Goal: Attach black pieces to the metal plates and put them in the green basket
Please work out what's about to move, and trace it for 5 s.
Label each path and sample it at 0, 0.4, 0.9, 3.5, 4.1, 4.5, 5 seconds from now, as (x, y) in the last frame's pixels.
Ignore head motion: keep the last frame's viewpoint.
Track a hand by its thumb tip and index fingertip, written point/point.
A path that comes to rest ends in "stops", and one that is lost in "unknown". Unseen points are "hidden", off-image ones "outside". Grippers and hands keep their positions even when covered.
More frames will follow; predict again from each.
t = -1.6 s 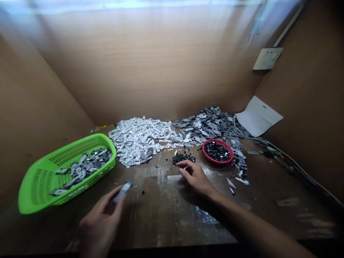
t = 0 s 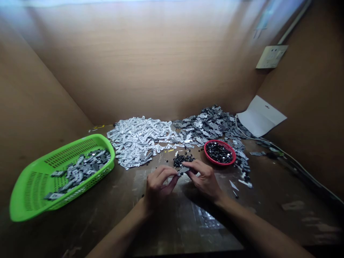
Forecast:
left hand: (175, 178)/(178, 175) (175, 171)/(174, 170) (179, 172)/(179, 168) unknown
right hand: (189, 172)/(184, 164) (187, 174)/(182, 168) (187, 176)/(184, 171) (185, 154)/(182, 153) (180, 144)/(177, 142) (190, 168)/(183, 160) (192, 173)/(191, 171)

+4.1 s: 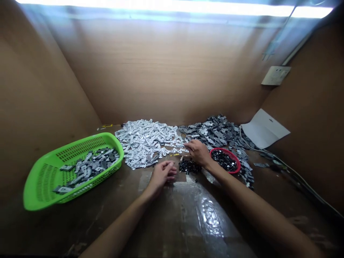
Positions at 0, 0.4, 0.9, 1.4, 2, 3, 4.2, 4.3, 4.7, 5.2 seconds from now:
gray metal plate: hidden (191, 178) (188, 177) (186, 179) (185, 178) (186, 178) (184, 181) stops
left hand: (173, 164)/(175, 164) (180, 172)/(178, 172) (181, 174)/(178, 174) (183, 179)/(181, 179) (183, 177)/(180, 178) (183, 177)/(180, 178) (181, 180)/(178, 174) stops
right hand: (186, 149)/(183, 147) (197, 173)/(190, 165) (198, 178)/(196, 176) (194, 177)/(194, 175) (194, 177)/(194, 175) (197, 173)/(195, 171) (186, 182)/(184, 180) (186, 182)/(183, 180) (188, 181)/(184, 177) (188, 183)/(185, 181)

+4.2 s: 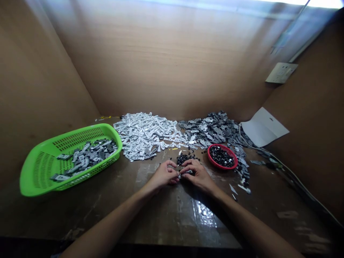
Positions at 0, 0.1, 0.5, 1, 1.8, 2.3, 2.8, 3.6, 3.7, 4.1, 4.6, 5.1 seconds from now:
white metal plate: hidden hidden hidden hidden hidden (190, 141) (191, 161) (184, 172) (184, 172) (184, 169) (184, 167) (181, 167)
right hand: (184, 175)/(182, 173) (184, 175)/(181, 174) (186, 174)/(183, 171) (186, 176)/(183, 175) (188, 148)/(187, 147) (191, 146)/(187, 142) (198, 159)/(195, 157) (189, 167)/(189, 167) (189, 167)/(189, 167) (191, 164)/(190, 165) (190, 164)/(191, 171) (188, 165)/(187, 167)

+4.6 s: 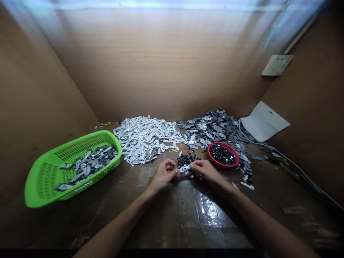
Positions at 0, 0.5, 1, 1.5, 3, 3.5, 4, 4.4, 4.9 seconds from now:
gray metal plate: (184, 171) (181, 170) (181, 172) (93, 139) hidden hidden hidden hidden hidden
white metal plate: (184, 168) (181, 169) (181, 171) (93, 138) hidden hidden hidden hidden hidden
left hand: (180, 170)/(175, 166) (183, 172)/(182, 171) (184, 172)/(184, 174) (101, 139)/(96, 138) (150, 166)/(144, 159) (161, 167)/(163, 159) (144, 186)/(146, 182) (177, 171)/(176, 170) (179, 162)/(177, 160)
right hand: (190, 165)/(192, 171) (187, 166)/(187, 168) (186, 171)/(190, 174) (203, 136)/(210, 133) (156, 155)/(156, 147) (184, 146)/(184, 137) (213, 157)/(209, 151) (223, 160)/(220, 156) (227, 165)/(225, 164)

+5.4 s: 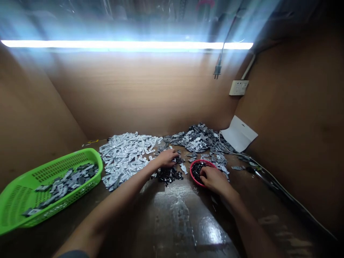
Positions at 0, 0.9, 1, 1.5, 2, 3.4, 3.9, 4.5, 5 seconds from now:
gray metal plate: hidden (142, 160) (139, 161) (151, 194) (157, 195) (161, 188) (162, 190) (158, 194) (158, 195)
left hand: (176, 162)/(179, 158) (141, 163)/(145, 159) (140, 163)/(144, 160) (154, 188)/(154, 195) (158, 193)/(158, 203) (156, 189)/(154, 195) (156, 192)/(155, 197) (157, 195)/(158, 199) (156, 194)/(157, 199)
right hand: (203, 177)/(202, 176) (199, 169)/(198, 165) (198, 169)/(198, 167) (177, 174)/(174, 171) (163, 192)/(162, 191) (184, 172)/(185, 173) (197, 168)/(196, 166) (160, 193)/(161, 190) (160, 197)/(159, 193)

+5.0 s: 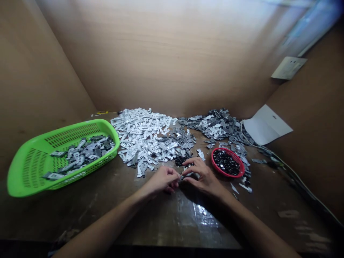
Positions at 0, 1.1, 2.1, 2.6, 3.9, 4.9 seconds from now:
gray metal plate: (183, 177) (186, 176) (183, 174) (183, 171) stops
white metal plate: hidden hidden (179, 142) (193, 157) (183, 169) (181, 169)
left hand: (181, 176)/(180, 181) (180, 178)/(178, 181) (177, 176)/(177, 179) (178, 173)/(176, 178) (179, 171)/(176, 176) (179, 170)/(175, 174)
right hand: (187, 180)/(184, 176) (192, 146)/(193, 145) (180, 145)/(178, 144) (201, 158)/(197, 154) (190, 164)/(189, 163) (188, 164)/(188, 164)

